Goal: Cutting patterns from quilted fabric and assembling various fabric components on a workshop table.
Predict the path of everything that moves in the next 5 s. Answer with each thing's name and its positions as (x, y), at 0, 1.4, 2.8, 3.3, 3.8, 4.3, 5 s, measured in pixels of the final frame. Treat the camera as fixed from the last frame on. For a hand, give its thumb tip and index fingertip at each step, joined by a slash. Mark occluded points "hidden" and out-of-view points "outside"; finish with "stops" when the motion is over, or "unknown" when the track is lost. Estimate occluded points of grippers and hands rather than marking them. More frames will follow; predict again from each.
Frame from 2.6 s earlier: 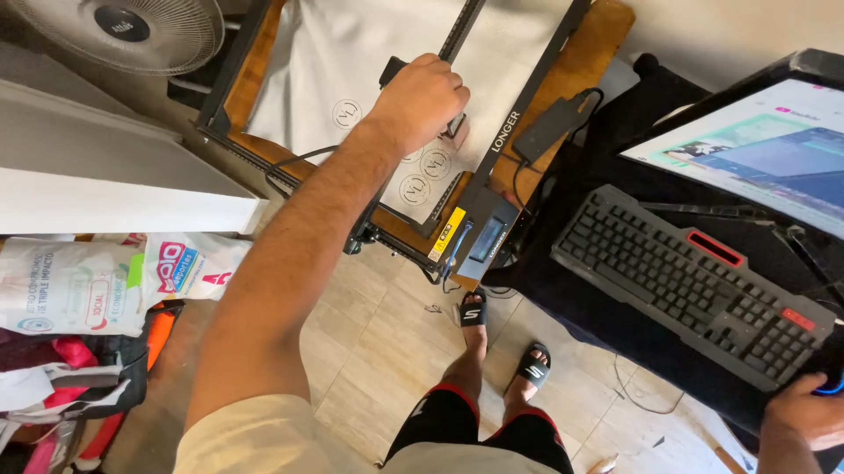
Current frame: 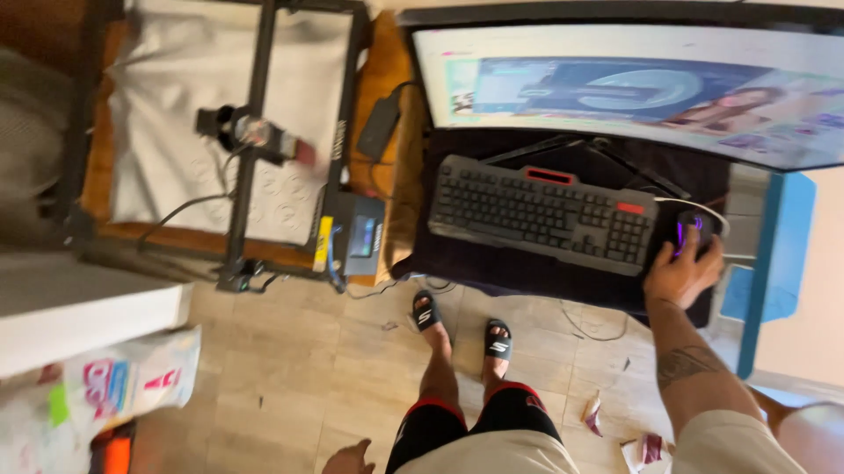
left hand: (369, 466)/(365, 441) (369, 473)/(363, 449) outside outside outside outside outside
right hand: (670, 243)/(694, 227) (667, 243)/(694, 226) (385, 462)/(379, 450) (233, 465)/(235, 455) outside outside outside

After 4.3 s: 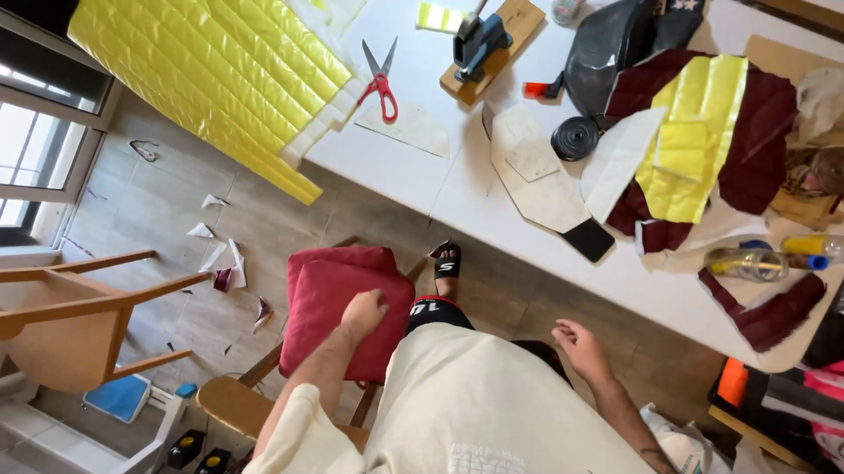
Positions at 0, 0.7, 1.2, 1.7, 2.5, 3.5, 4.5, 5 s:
red-handled scissors: (380, 82) (380, 82) (381, 75) (388, 89) (382, 75) outside (335, 146) (331, 200)
yellow quilted fabric with white backing: (218, 72) (218, 72) (213, 23) (220, 21) (242, 37) outside outside outside
large angular paper pattern: hidden hidden outside outside outside (293, 8) (316, 96) (316, 96)
left hand: (386, 304)/(386, 292) (366, 222)/(363, 209) (327, 47)/(335, 21) (305, 45)/(288, 41) outside outside (341, 41)/outside (368, 31)/(370, 27)
right hand: (559, 329)/(561, 319) (446, 171)/(447, 162) (358, 84)/(376, 72) (364, 93)/(392, 79) (360, 77)/(378, 73) outside (300, 137)/(332, 144) (300, 192)/(327, 196)

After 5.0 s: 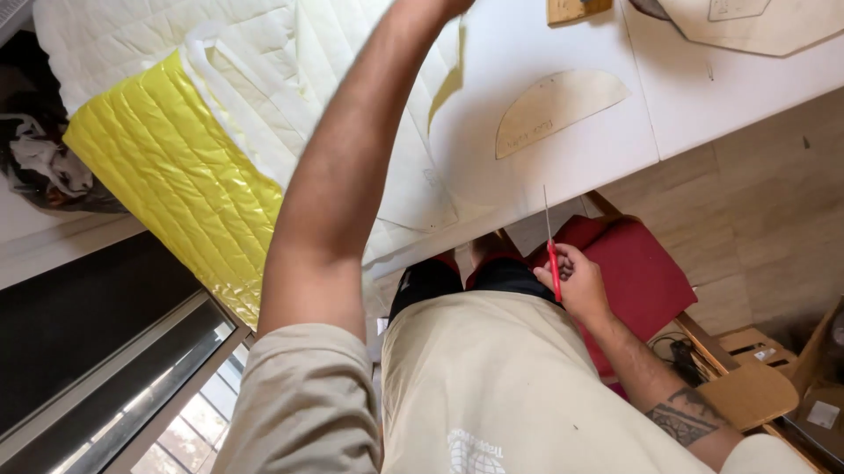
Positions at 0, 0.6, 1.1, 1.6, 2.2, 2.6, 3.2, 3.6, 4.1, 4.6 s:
red-handled scissors: (551, 246) (489, 282) (465, 265) (461, 250) (461, 249) (453, 233) (450, 218) (427, 186) (430, 183) (416, 155)
yellow quilted fabric with white backing: (237, 125) (250, 173) (268, 193) (271, 196) (270, 202) (273, 209) (276, 206) (274, 200) stops
large angular paper pattern: (411, 165) (392, 153) (399, 168) (405, 174) (408, 178) (407, 181) (406, 180) (397, 173) (400, 170) (394, 165)
left hand: (442, 70)/(437, 63) (424, 229)/(431, 238) (431, 226)/(424, 233) (444, 228)/(425, 232) (444, 228)/(425, 233) (445, 228)/(426, 231) (442, 231)/(425, 233) stops
right hand: (535, 273)/(550, 248) (489, 309)/(487, 296) (460, 288)/(461, 281) (456, 273)/(460, 267) (459, 275)/(461, 270) (448, 252)/(453, 255) (442, 241)/(453, 248) (421, 206)/(442, 214) (423, 205)/(441, 213) (409, 177)/(427, 185)

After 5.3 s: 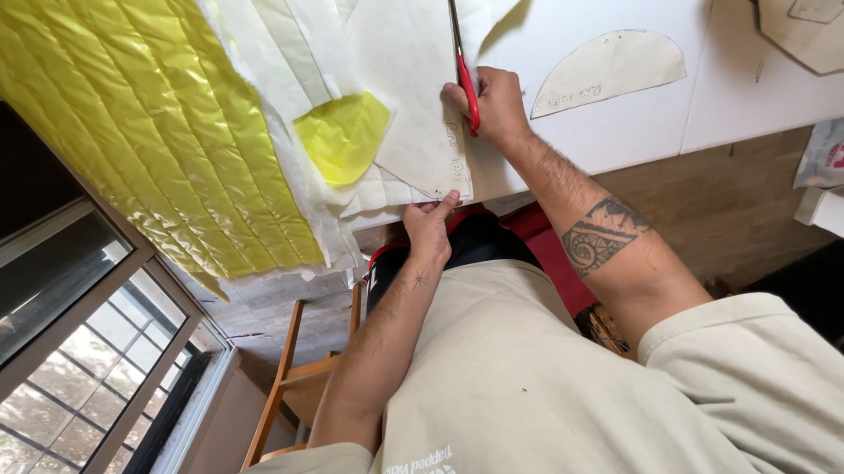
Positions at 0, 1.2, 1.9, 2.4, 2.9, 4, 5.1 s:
red-handled scissors: (460, 59) (506, 165) (531, 220) (452, 219) (451, 214) (453, 202) (433, 206)
yellow quilted fabric with white backing: (257, 99) (261, 131) (279, 157) (278, 164) (284, 166) (247, 168) (269, 188)
large angular paper pattern: (411, 86) (401, 96) (393, 120) stops
left hand: (457, 192)/(435, 187) (433, 195)/(432, 198) (409, 191)/(411, 200) (424, 192)/(413, 198) (423, 192)/(412, 198) (320, 122)/(295, 83) (415, 196)/(415, 214)
right hand: (446, 90)/(471, 105) (507, 196)/(516, 200) (541, 246)/(542, 231) (458, 245)/(462, 238) (460, 239)/(466, 234) (464, 225)/(481, 224) (449, 236)/(460, 235)

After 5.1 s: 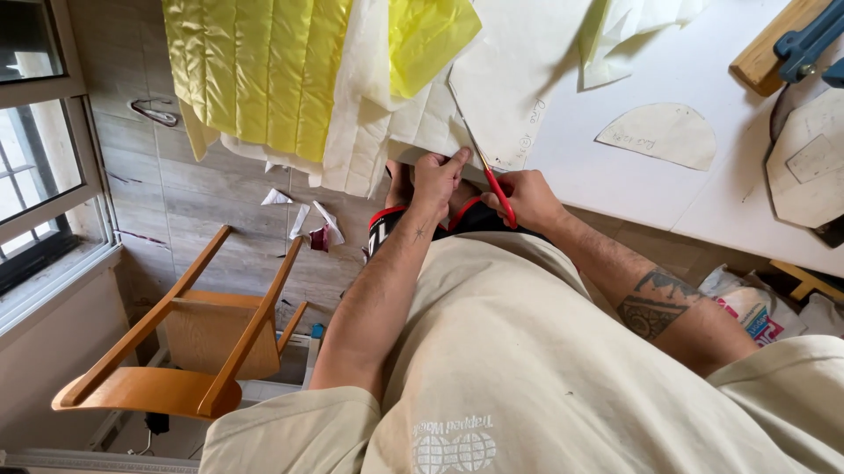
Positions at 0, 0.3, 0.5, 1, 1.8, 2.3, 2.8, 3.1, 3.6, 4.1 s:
red-handled scissors: (485, 166) (478, 153) (477, 152) (475, 138) (474, 129) (477, 142) (436, 146) (437, 105) (435, 111) (442, 92)
yellow quilted fabric with white backing: (336, 66) (336, 63) (335, 62) (342, 59) (356, 43) (357, 11) outside outside outside outside
left hand: (467, 152)/(459, 168) (468, 151)/(457, 167) (467, 152)/(459, 166) (466, 156)/(456, 167) (445, 112)/(450, 106) (438, 91)/(435, 93) (421, 91)/(415, 86) (417, 80)/(425, 72) (413, 82)/(414, 85) (410, 83)/(409, 88)
right hand: (486, 200)/(494, 205) (480, 179)/(486, 184) (478, 179)/(486, 185) (480, 164)/(487, 165) (475, 154)/(483, 159) (477, 170)/(484, 178) (426, 169)/(425, 176) (415, 134)/(415, 142) (416, 133)/(417, 140) (423, 114)/(424, 126)

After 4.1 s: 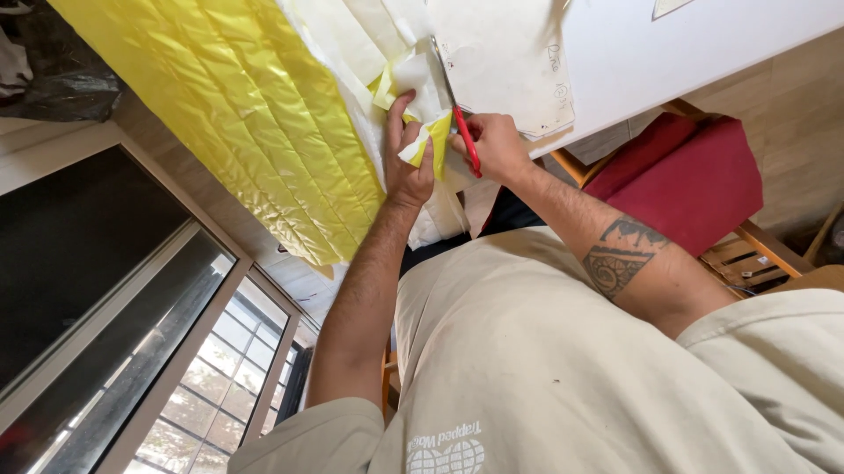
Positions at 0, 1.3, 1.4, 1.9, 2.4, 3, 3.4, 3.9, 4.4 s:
red-handled scissors: (458, 113) (451, 96) (452, 97) (449, 85) (448, 85) (424, 76) (421, 59) (417, 56) (424, 36)
yellow quilted fabric with white backing: (303, 92) (283, 55) (286, 52) (284, 25) outside outside outside outside outside
left hand: (426, 136)/(429, 136) (400, 80)/(400, 78) (400, 79)/(399, 78) (399, 76)/(400, 69) outside outside outside outside outside
right hand: (455, 144)/(463, 152) (454, 130)/(466, 136) (450, 124)/(460, 133) (441, 109)/(453, 115) (445, 112)/(456, 118) (421, 115)/(428, 120) (406, 99)/(415, 110) (401, 92)/(408, 105) (405, 61)/(417, 82)

